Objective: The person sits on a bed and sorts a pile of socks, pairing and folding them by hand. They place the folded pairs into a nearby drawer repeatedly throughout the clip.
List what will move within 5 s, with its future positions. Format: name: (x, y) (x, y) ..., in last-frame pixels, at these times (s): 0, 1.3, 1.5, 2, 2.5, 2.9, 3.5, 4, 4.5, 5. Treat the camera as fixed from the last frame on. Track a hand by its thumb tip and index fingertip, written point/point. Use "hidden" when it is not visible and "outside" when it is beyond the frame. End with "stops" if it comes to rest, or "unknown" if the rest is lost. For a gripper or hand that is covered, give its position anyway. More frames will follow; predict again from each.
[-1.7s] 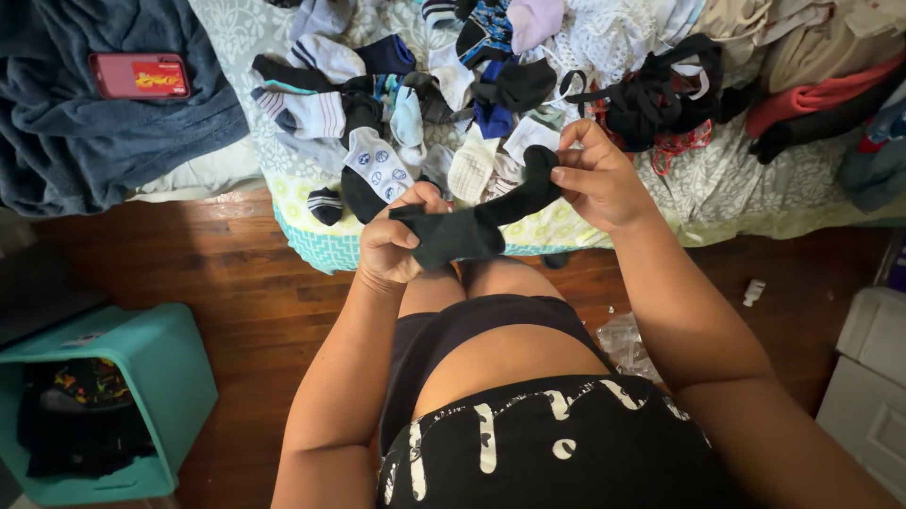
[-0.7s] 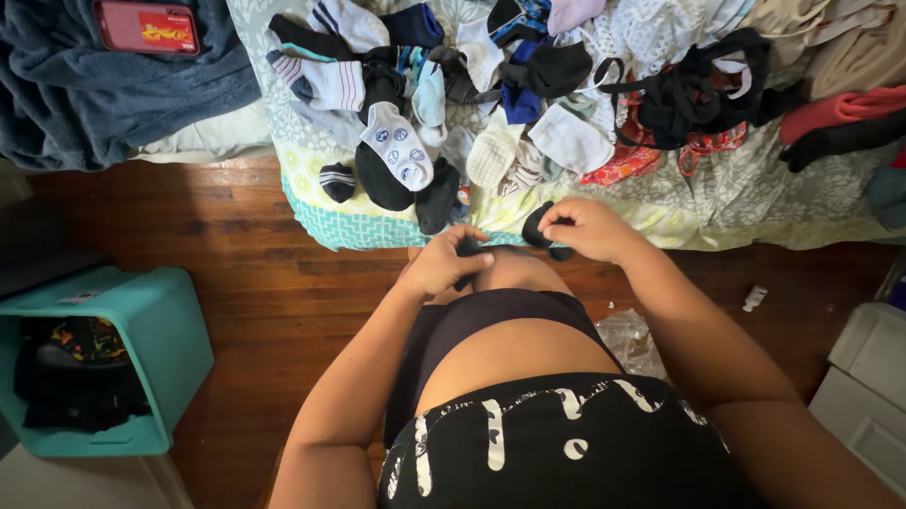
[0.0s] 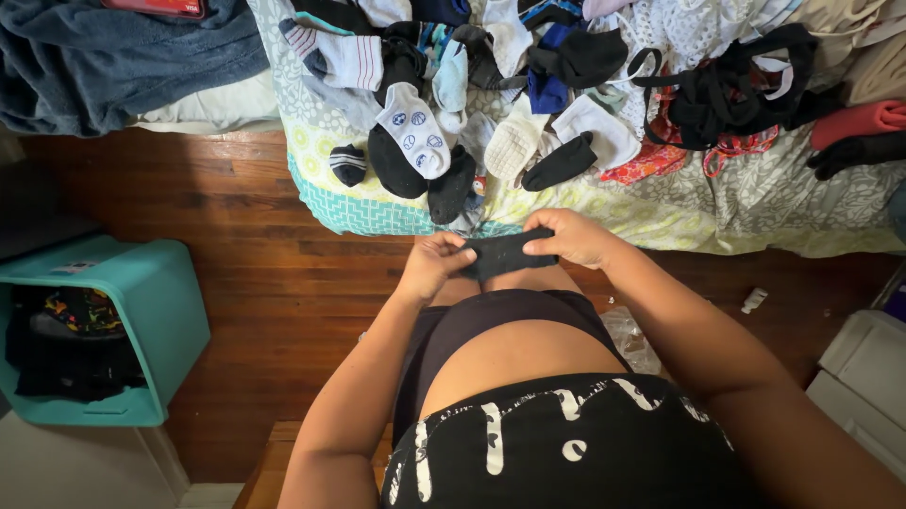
black sock: (507, 253) (626, 200) (626, 200) (626, 200) (626, 200) (622, 204) (602, 224) (549, 241) (491, 247) (490, 249)
black sock: (450, 184) (507, 230) (511, 232) (540, 261) (616, 204) (624, 204) (604, 224) (551, 241) (491, 247) (489, 249)
left hand: (467, 251)/(462, 240) (499, 230)/(497, 216) (509, 231)/(505, 219) (506, 264)/(509, 247) (558, 223)/(555, 200) (520, 250)/(526, 229) (601, 238)/(592, 243) (542, 242)/(542, 247) (471, 232)/(480, 235) (464, 219)/(471, 223)
right hand: (529, 250)/(525, 239) (540, 212)/(523, 189) (536, 215)/(522, 200) (579, 257)/(574, 251) (647, 213)/(646, 208) (640, 216)/(662, 200) (598, 249)/(607, 238) (554, 252)/(551, 243) (513, 244)/(507, 246) (491, 247)/(494, 244)

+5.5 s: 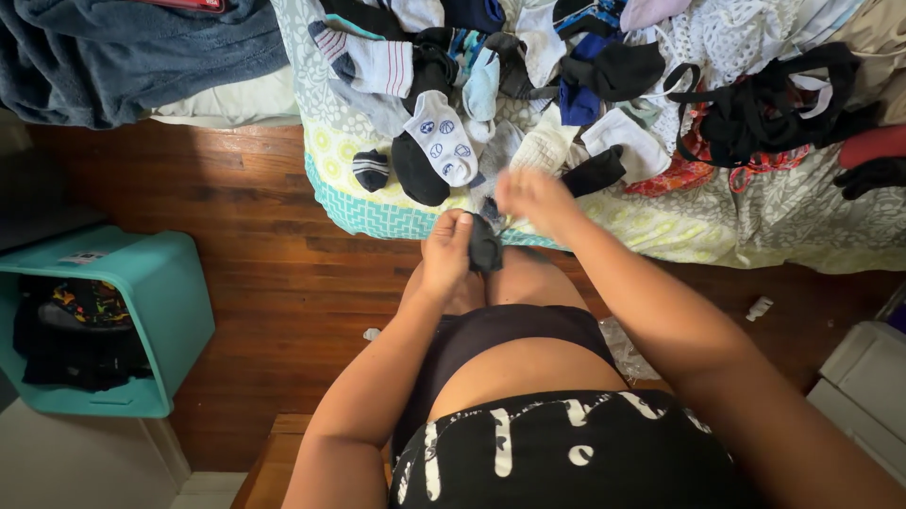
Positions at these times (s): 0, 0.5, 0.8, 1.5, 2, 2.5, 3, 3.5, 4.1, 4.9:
black sock: (483, 246) (403, 258) (379, 212) (439, 217) (418, 337) (400, 323) (466, 392) outside outside hidden
black sock: (483, 246) (404, 258) (380, 212) (440, 216) (419, 335) (400, 320) (462, 384) outside outside hidden
small black-and-white striped sock roll: (371, 170) (371, 170) (371, 167) (435, 171) (417, 299) (405, 280) (515, 382) outside outside outside
large folded black sock pair: (418, 170) (418, 170) (418, 170) (423, 152) (413, 272) (402, 249) (543, 344) outside outside outside
folded white socks with thin stripes: hidden (542, 169) (550, 237) (531, 218) (430, 125) (436, 116) (583, 419) outside outside outside
rolled black sock pair: (432, 72) (432, 72) (432, 72) (432, 72) (427, 75) (430, 91) (625, 398) outside outside outside
left hand: (468, 217)/(474, 219) (402, 218)/(388, 215) (385, 173)/(352, 154) (445, 181)/(437, 172) (425, 305)/(420, 294) (410, 286)/(406, 269) (496, 382)/(517, 367) outside outside outside
right hand: (498, 200)/(499, 194) (558, 159)/(564, 163) (569, 197)/(580, 186) (527, 220)/(524, 193) (434, 141)/(432, 117) (443, 136)/(445, 120) (625, 456)/(618, 436) outside outside outside

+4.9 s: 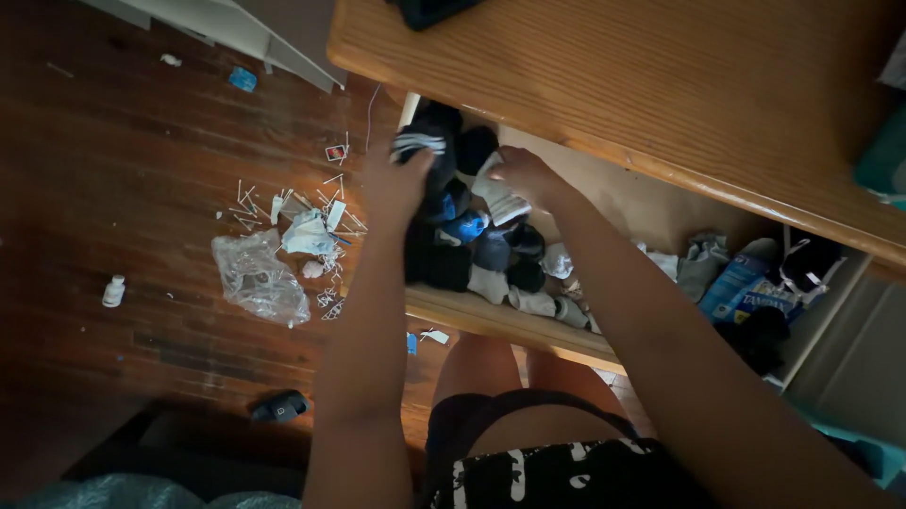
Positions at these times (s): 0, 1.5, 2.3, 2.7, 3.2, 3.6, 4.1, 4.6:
small black-and-white striped sock roll: (419, 146) (552, 166) (527, 193) hidden hidden hidden hidden hidden
folded white socks with thin stripes: (500, 191) (508, 184) (469, 174) hidden hidden hidden hidden hidden
left hand: (429, 150)/(404, 137) (517, 214)/(524, 182) (391, 453)/(376, 436) outside outside outside outside outside
right hand: (497, 170)/(497, 163) (548, 174)/(559, 175) (605, 236)/(604, 229) (481, 456)/(476, 450) outside outside outside outside

